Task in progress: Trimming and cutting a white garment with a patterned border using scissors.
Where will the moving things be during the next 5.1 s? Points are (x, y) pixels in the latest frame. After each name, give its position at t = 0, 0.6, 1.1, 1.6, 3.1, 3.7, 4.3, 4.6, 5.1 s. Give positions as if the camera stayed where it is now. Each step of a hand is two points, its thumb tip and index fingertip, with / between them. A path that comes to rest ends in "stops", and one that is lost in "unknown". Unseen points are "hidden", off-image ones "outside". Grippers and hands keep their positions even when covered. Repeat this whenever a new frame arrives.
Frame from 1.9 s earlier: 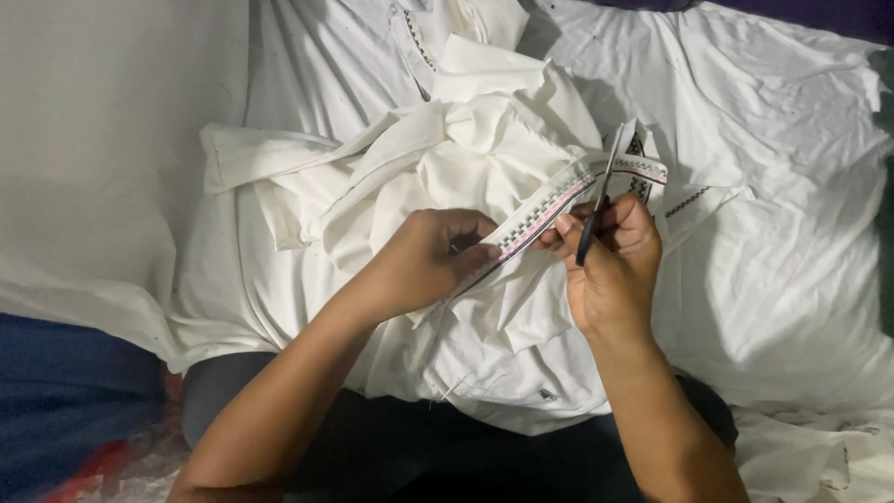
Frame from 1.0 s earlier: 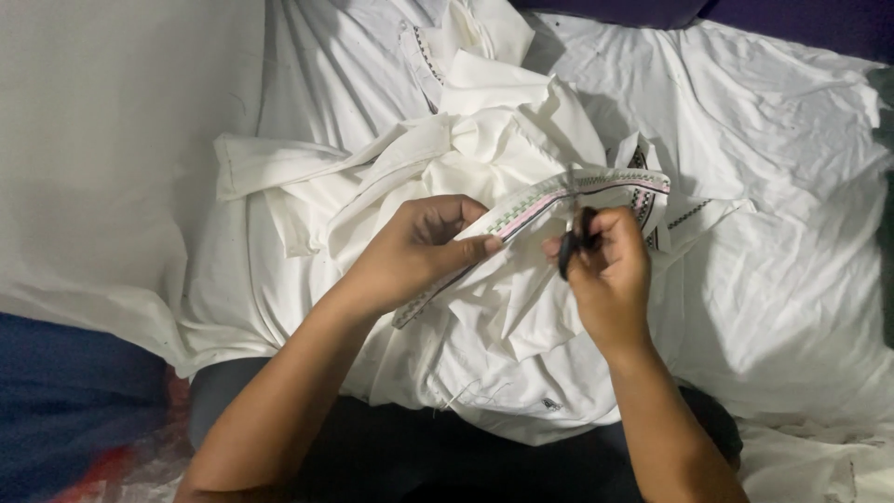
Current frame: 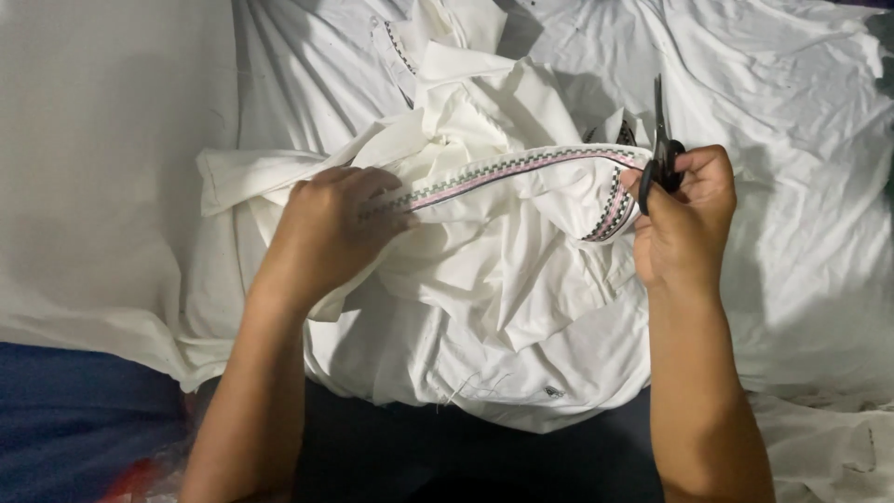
white garment with patterned border: (468, 189) (480, 196) (468, 180) (469, 182) (461, 173) (451, 186) (456, 193) (461, 190) (444, 189)
black-handled scissors: (661, 154) (702, 171) (659, 179) (670, 178) (612, 203) (664, 187) (762, 158) (773, 152) (755, 167)
left hand: (408, 221)/(398, 190) (382, 188)/(361, 207) (487, 248)/(491, 196) (455, 240)/(476, 223) (436, 230)/(456, 234) (325, 146)/(327, 130) (303, 158)/(270, 126) (266, 157)/(233, 148) (253, 140)/(266, 150)
right hand: (628, 176)/(677, 168) (659, 199)/(703, 195) (608, 208)/(653, 197) (615, 201)/(669, 195) (587, 212)/(642, 210) (646, 204)/(694, 194) (740, 187)/(785, 169) (748, 194)/(793, 162) (707, 178)/(756, 168)

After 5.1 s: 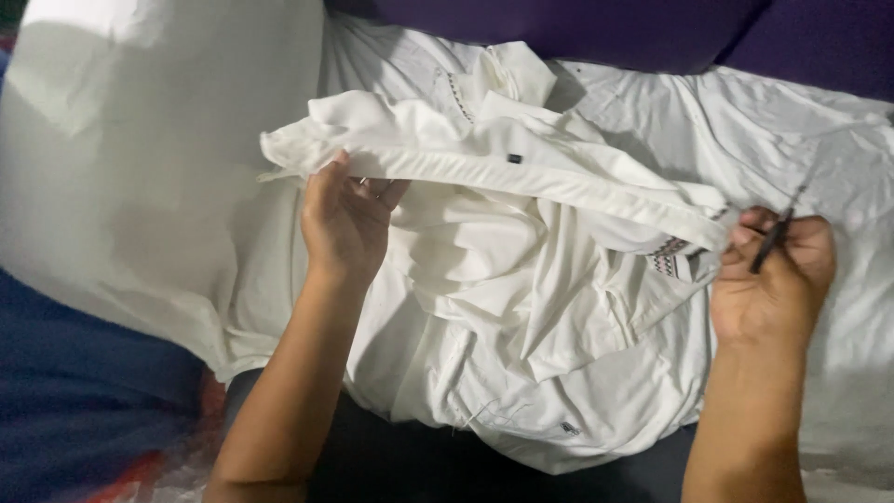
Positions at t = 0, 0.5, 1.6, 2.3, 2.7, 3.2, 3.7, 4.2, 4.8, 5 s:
white garment with patterned border: (496, 217) (507, 210) (481, 218) (508, 205) (504, 212) (503, 207) (507, 196) (501, 192) (510, 193) (509, 193)
black-handled scissors: (779, 229) (650, 251) (595, 234) (615, 229) (631, 225) (639, 222) (683, 235) (525, 310) (531, 301) (529, 300)
left hand: (347, 156)/(356, 166) (519, 265)/(499, 280) (576, 353)/(553, 319) (505, 222)/(503, 229) (443, 181)/(446, 214) (494, 245)/(495, 239) (494, 226)/(494, 237) (489, 224)/(489, 236) (507, 235)/(503, 254) (502, 233)/(503, 248)
right hand: (735, 235)/(781, 231) (623, 262)/(679, 257) (572, 253)/(602, 252) (590, 245)/(618, 248) (602, 237)/(630, 243) (610, 235)/(636, 243) (657, 243)/(694, 249) (533, 330)/(519, 358) (534, 314)/(522, 349) (532, 316)/(526, 346)

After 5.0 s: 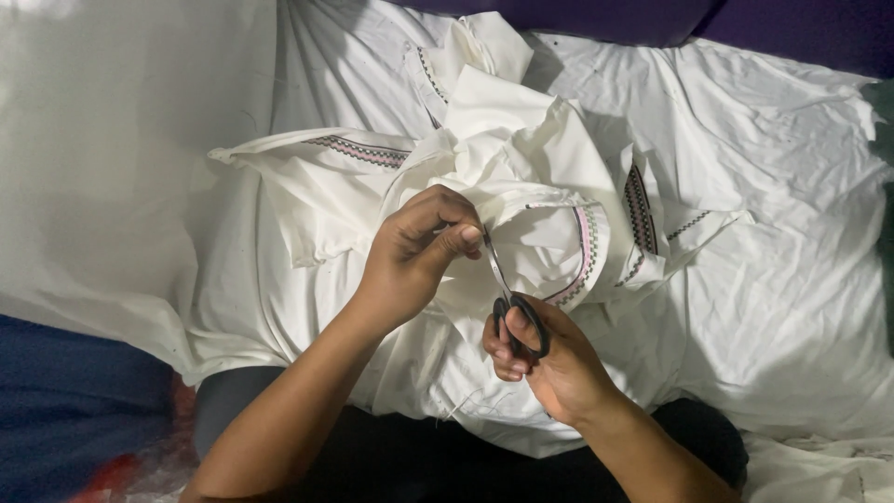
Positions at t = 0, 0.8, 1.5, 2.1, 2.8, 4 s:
white garment with patterned border: (482, 182) (484, 194) (481, 197) (485, 198) (488, 199) (483, 205)
black-handled scissors: (507, 293) (628, 235) (623, 241) (643, 241) (650, 240) (611, 241)
left hand: (476, 226)/(478, 241) (482, 294)/(453, 249) (462, 230)/(460, 253) (394, 188)/(402, 196) (470, 228)/(459, 241) (451, 218)/(432, 199)
right hand: (510, 312)/(505, 342) (594, 256)/(609, 231) (579, 255)/(614, 259) (596, 244)/(645, 255) (604, 240)/(654, 255) (574, 244)/(620, 259)

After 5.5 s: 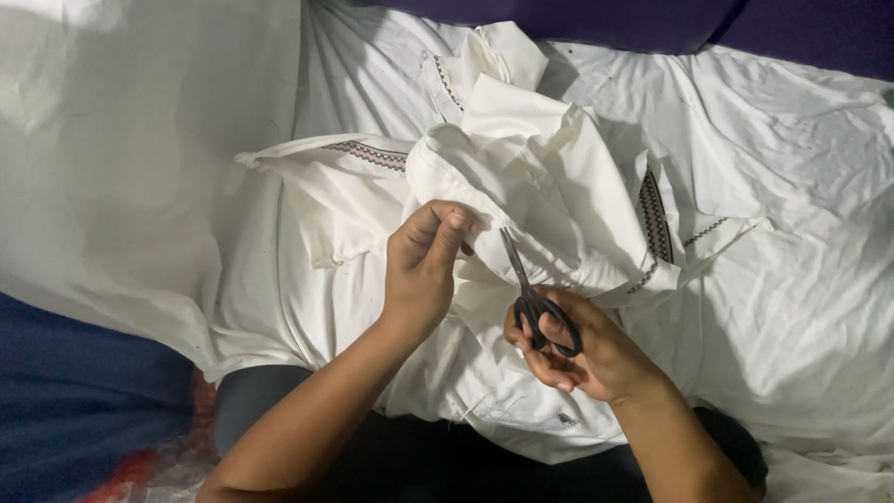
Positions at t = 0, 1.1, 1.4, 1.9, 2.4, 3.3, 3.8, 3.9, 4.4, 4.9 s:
white garment with patterned border: (496, 196) (500, 195) (499, 194) (502, 195) (502, 195) (509, 197) (514, 199) (512, 199) (515, 197) (522, 197)
black-handled scissors: (529, 295) (531, 293) (536, 293) (537, 292) (537, 291) (592, 280) (610, 272) (622, 272) (730, 244) (753, 252)
left hand: (462, 209)/(475, 227) (497, 236)/(490, 233) (489, 233)/(490, 236) (501, 239)/(494, 236) (486, 234)/(486, 242) (530, 270)/(508, 265) (543, 276)/(527, 268) (542, 273)/(531, 262) (534, 268)/(527, 251) (523, 254)/(523, 231)
right hand: (541, 308)/(526, 330) (548, 308)/(529, 330) (559, 306)/(536, 332) (561, 305)/(539, 333) (565, 305)/(541, 333) (563, 281)/(615, 284) (582, 281)/(632, 287) (585, 279)/(637, 284) (683, 249)/(730, 269) (692, 269)/(746, 272)

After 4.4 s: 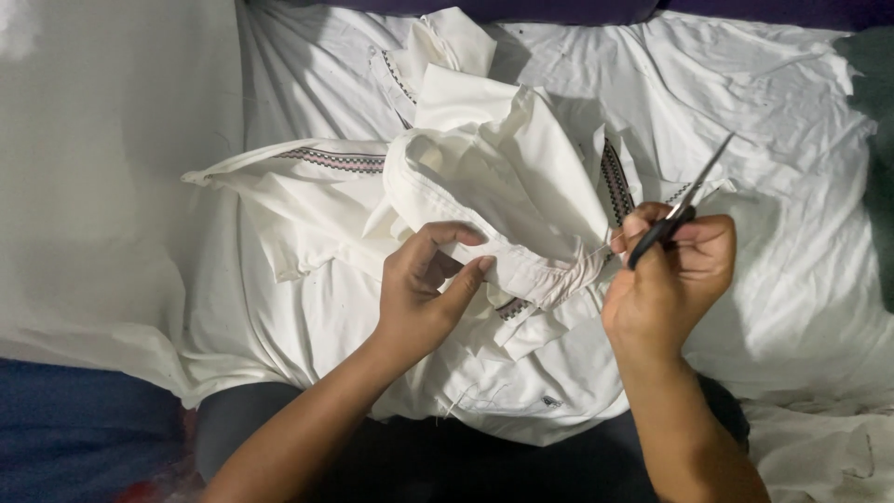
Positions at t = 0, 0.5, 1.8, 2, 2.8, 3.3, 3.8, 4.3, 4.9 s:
black-handled scissors: (677, 212) (696, 219) (575, 287) (596, 250) (630, 217) (654, 206) (685, 199) (588, 251) (557, 257)
left hand: (487, 259)/(478, 243) (474, 246)/(472, 223) (458, 363)/(456, 365) (456, 312)/(444, 283) (389, 206)/(358, 170) (408, 217)/(392, 155) (440, 225)/(449, 207) (493, 271)/(526, 243) (444, 216)/(444, 220)
right hand: (634, 222)/(680, 238) (641, 242)/(693, 240) (542, 304)/(563, 298) (564, 259)/(585, 259) (607, 241)/(651, 223) (632, 231)/(673, 216) (646, 224)/(665, 211) (551, 283)/(558, 259) (515, 263)/(567, 238)

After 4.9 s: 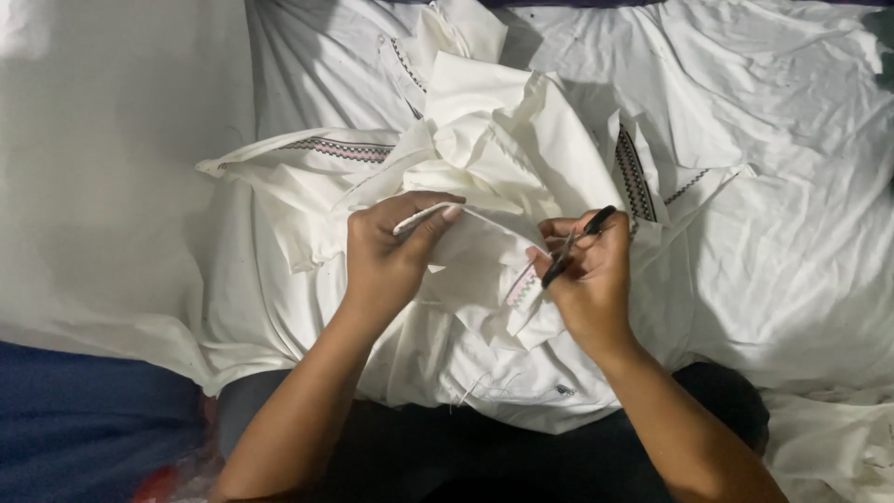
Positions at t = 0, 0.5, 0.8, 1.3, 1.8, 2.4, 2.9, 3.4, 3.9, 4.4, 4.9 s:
white garment with patterned border: (468, 182) (466, 204) (458, 203) (461, 199) (470, 183) (457, 181) (446, 171) stops
black-handled scissors: (573, 245) (589, 246) (621, 236) (623, 234) (582, 253) (594, 289) (532, 277) (530, 276) (529, 284) (562, 263) (575, 262)
left hand: (459, 205)/(459, 208) (426, 191)/(425, 227) (383, 166)/(377, 202) (354, 146)/(355, 162) (533, 277)/(527, 236) (465, 210)/(468, 226) (458, 210)/(464, 221) (467, 218)/(472, 230) (475, 219)/(486, 224) (450, 223)/(483, 219) (479, 237)/(494, 230)
right hand: (529, 252)/(583, 226) (545, 270)/(574, 226) (573, 272)/(599, 232) (582, 258)/(613, 220) (560, 274)/(583, 242) (560, 312)/(590, 284) (517, 300)/(555, 287) (513, 298)/(556, 286) (509, 308)/(542, 293) (525, 298)/(543, 252) (533, 289)/(542, 250)

